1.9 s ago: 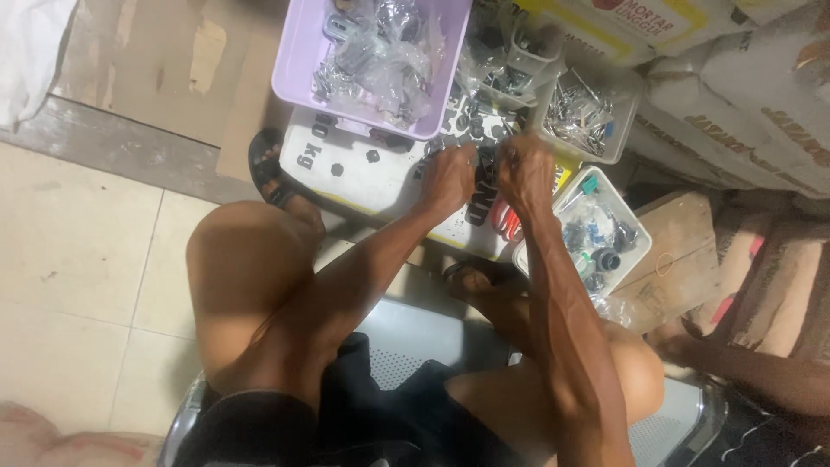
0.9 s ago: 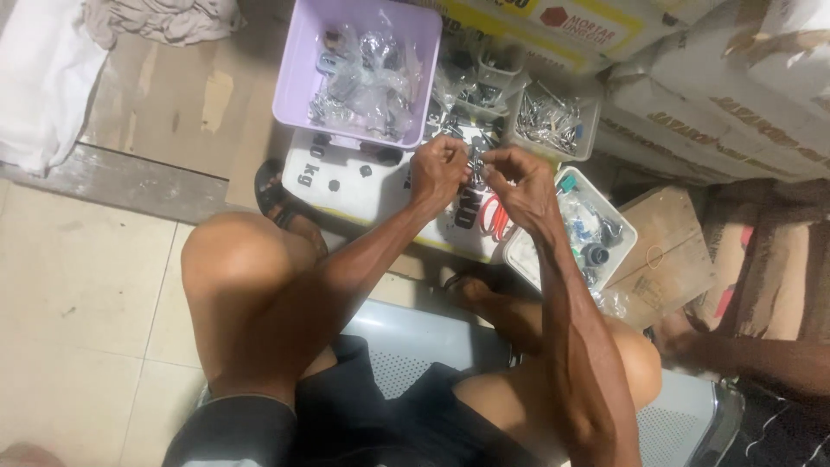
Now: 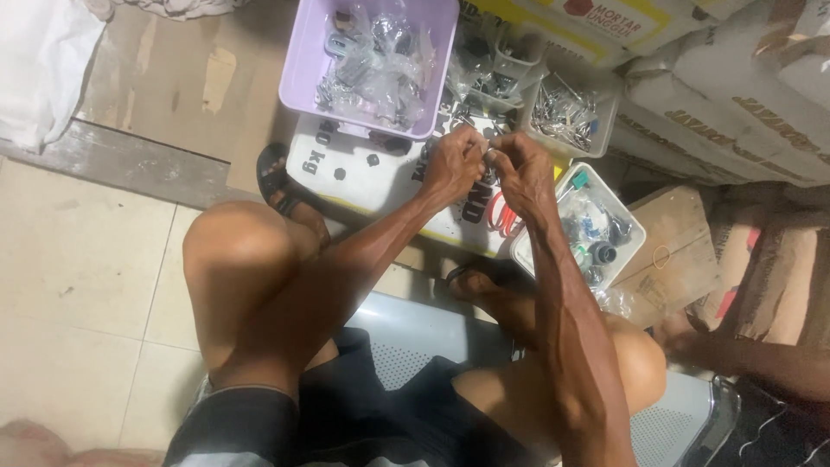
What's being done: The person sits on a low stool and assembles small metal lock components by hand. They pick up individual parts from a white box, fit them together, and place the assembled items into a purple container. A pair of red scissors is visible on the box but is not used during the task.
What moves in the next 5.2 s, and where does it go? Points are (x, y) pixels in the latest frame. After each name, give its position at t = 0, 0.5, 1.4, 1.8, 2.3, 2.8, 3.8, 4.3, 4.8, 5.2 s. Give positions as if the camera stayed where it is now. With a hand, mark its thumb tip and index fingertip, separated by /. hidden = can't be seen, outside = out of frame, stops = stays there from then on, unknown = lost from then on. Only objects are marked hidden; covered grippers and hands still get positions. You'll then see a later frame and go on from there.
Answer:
small metal lock part: hidden hidden (487, 171) (490, 163) (491, 150) hidden hidden hidden hidden hidden
small metal lock part: hidden hidden hidden hidden hidden hidden (489, 174) (488, 165) (490, 150) hidden
left hand: (478, 143)/(483, 149) (470, 177)/(469, 177) (469, 155)/(475, 152) (475, 155)/(484, 153) (471, 157)/(476, 156) (470, 183)/(470, 182) (469, 160)/(471, 155) (478, 159)/(483, 160) (461, 169)/(467, 161) (469, 175)/(468, 176)
right hand: (490, 154)/(490, 146) (500, 171)/(500, 168) (490, 183)/(487, 169) (494, 170)/(491, 160) (485, 158)/(489, 155) (501, 181)/(501, 175) (495, 187)/(485, 170) (491, 174)/(487, 162) (489, 158)/(487, 153) (508, 186)/(506, 181)

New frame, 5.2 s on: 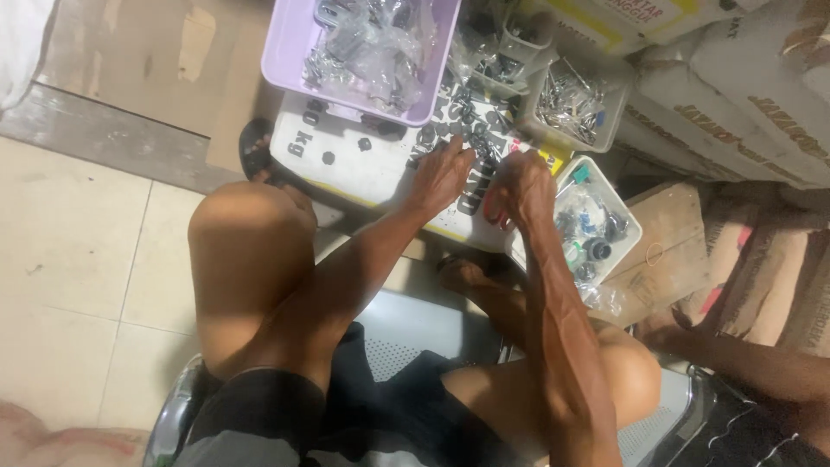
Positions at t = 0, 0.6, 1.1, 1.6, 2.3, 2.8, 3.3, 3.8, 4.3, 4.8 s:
small metal lock part: hidden hidden (492, 160) (480, 167) (483, 140) hidden hidden hidden hidden hidden
small metal lock part: hidden hidden hidden hidden hidden hidden hidden (484, 175) (490, 161) (485, 129)
left hand: (465, 165)/(465, 166) (469, 155)/(467, 162) (470, 157)/(468, 145) (471, 154)/(472, 148) (452, 159)/(453, 161) (474, 169)/(471, 171) (472, 160)/(471, 166) (474, 151)/(475, 150) (478, 150)/(483, 149) (471, 138)/(481, 137)
right hand: (505, 177)/(503, 172) (490, 183)/(490, 180) (499, 177)/(494, 155) (492, 172)/(485, 161) (481, 143)/(489, 141) (504, 179)/(502, 171) (498, 186)/(496, 184) (487, 184)/(484, 171) (490, 170)/(486, 157) (486, 140)/(486, 133)

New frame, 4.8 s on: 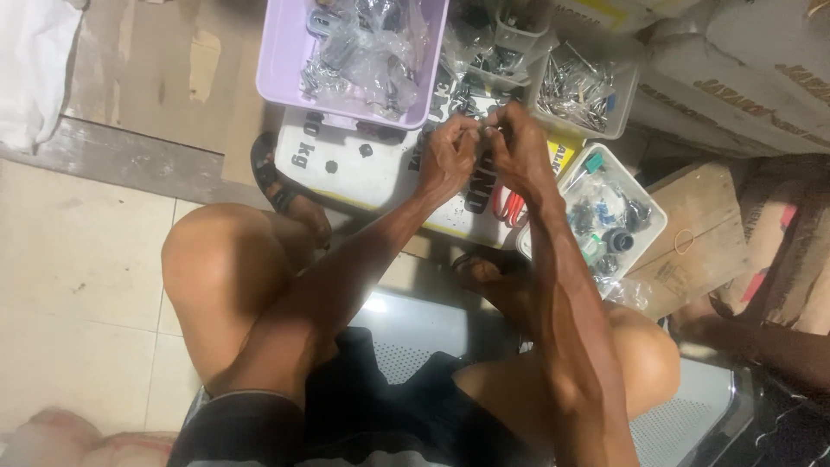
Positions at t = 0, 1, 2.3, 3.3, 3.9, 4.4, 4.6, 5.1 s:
small metal lock part: hidden hidden hidden hidden hidden (514, 171) (501, 171) (490, 169)
left hand: (471, 135)/(481, 133) (462, 153)/(466, 154) (468, 148)/(471, 142) (434, 162)/(433, 160) (437, 165)/(437, 164) (481, 154)/(483, 145) stops
right hand: (486, 136)/(485, 128) (513, 170)/(512, 164) (495, 164)/(493, 164) (521, 163)/(518, 157) (523, 170)/(516, 167) (511, 186)/(510, 168) (501, 180)/(497, 161) (494, 179)/(490, 164)

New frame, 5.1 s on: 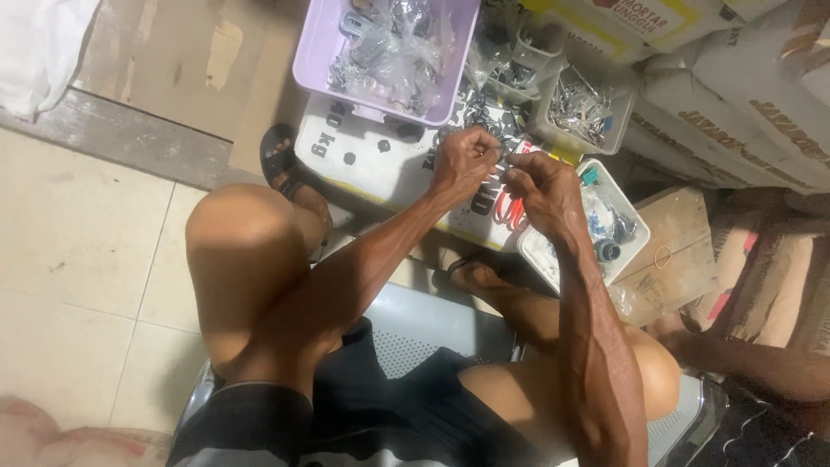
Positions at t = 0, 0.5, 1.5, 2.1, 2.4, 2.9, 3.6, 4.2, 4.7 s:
small metal lock part: (507, 163) (502, 155) (529, 147) (579, 163) (545, 155) (533, 146) (521, 153) (523, 147) (525, 142)
left hand: (494, 149)/(498, 143) (490, 156)/(499, 151) (457, 138)/(457, 139) (510, 135)/(516, 127) (514, 136)/(516, 124) (523, 143)/(531, 137) (453, 205)/(453, 209) (452, 203)/(456, 213) (469, 202)/(466, 194)
right hand: (511, 173)/(507, 159) (506, 157)/(514, 163) (525, 157)/(523, 153) (577, 172)/(580, 149) (554, 167)/(552, 152) (537, 145)/(540, 131) (513, 161)/(518, 155) (510, 175)/(512, 167) (522, 149)/(520, 141)

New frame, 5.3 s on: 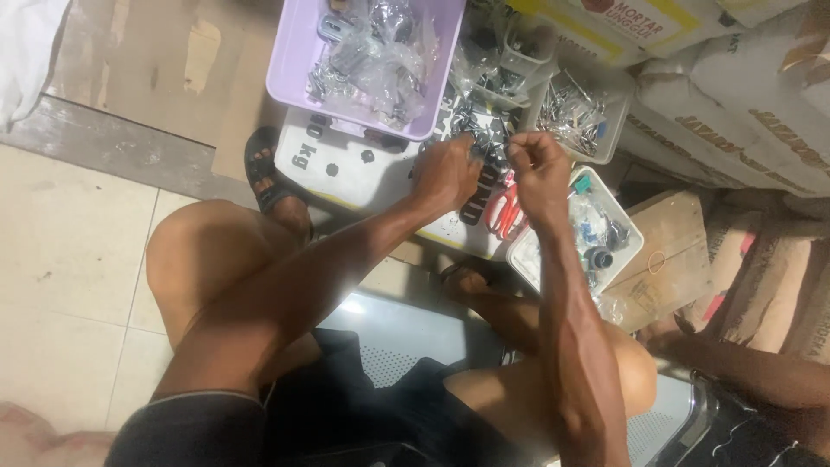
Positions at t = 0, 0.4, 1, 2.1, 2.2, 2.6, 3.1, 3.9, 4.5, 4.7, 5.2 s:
thin metal pin: hidden hidden hidden (506, 150) (507, 152) (499, 152) (506, 159) (490, 144) (514, 176) (514, 173) (513, 166)
left hand: (475, 164)/(470, 166) (433, 175)/(436, 170) (427, 156)/(429, 156) (489, 163)/(494, 165) (495, 169)/(497, 170) (489, 157)/(490, 148) (483, 148)/(480, 141) (483, 146)/(491, 142) (472, 160)/(476, 155) (465, 163)/(467, 157) (473, 177)/(477, 170)
right hand: (511, 150)/(509, 142) (508, 174)/(508, 171) (507, 175)/(506, 176) (517, 154)/(510, 168) (513, 153)/(504, 170) (499, 157)/(495, 166) (509, 153)/(503, 154) (493, 158)/(490, 154) (499, 175)/(507, 173) (509, 177)/(517, 175) (496, 188)/(501, 182)

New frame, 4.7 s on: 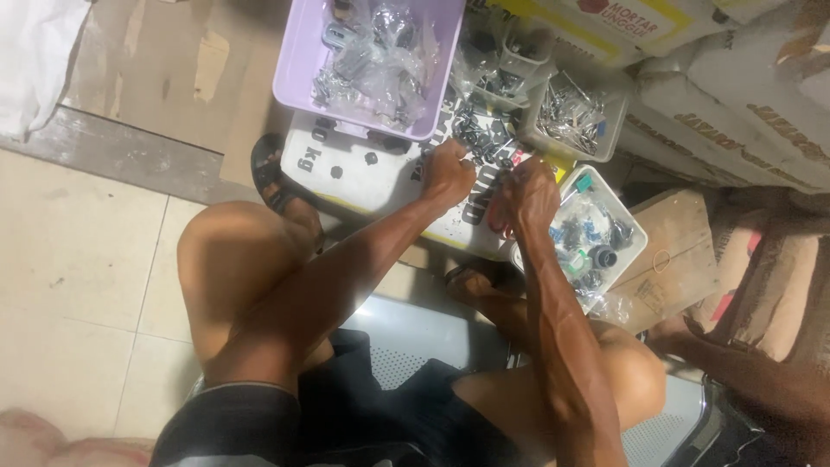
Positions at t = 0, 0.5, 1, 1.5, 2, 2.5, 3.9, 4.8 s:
thin metal pin: (514, 172) (513, 163) (512, 153) (499, 150) (501, 159) (524, 180) (527, 167) (541, 140)
left hand: (466, 163)/(468, 158) (473, 176)/(478, 170) (493, 162)/(499, 166) (487, 161)/(493, 165) (490, 155)/(489, 156) (464, 159)/(464, 167) (501, 174)/(488, 187) (517, 136)/(513, 130)
right hand: (509, 177)/(517, 174) (497, 187)/(502, 181) (522, 148)/(519, 149) (500, 151)/(501, 157) (497, 168)/(502, 157) (511, 179)/(517, 176) (541, 168)/(542, 161) (534, 151)/(534, 137)

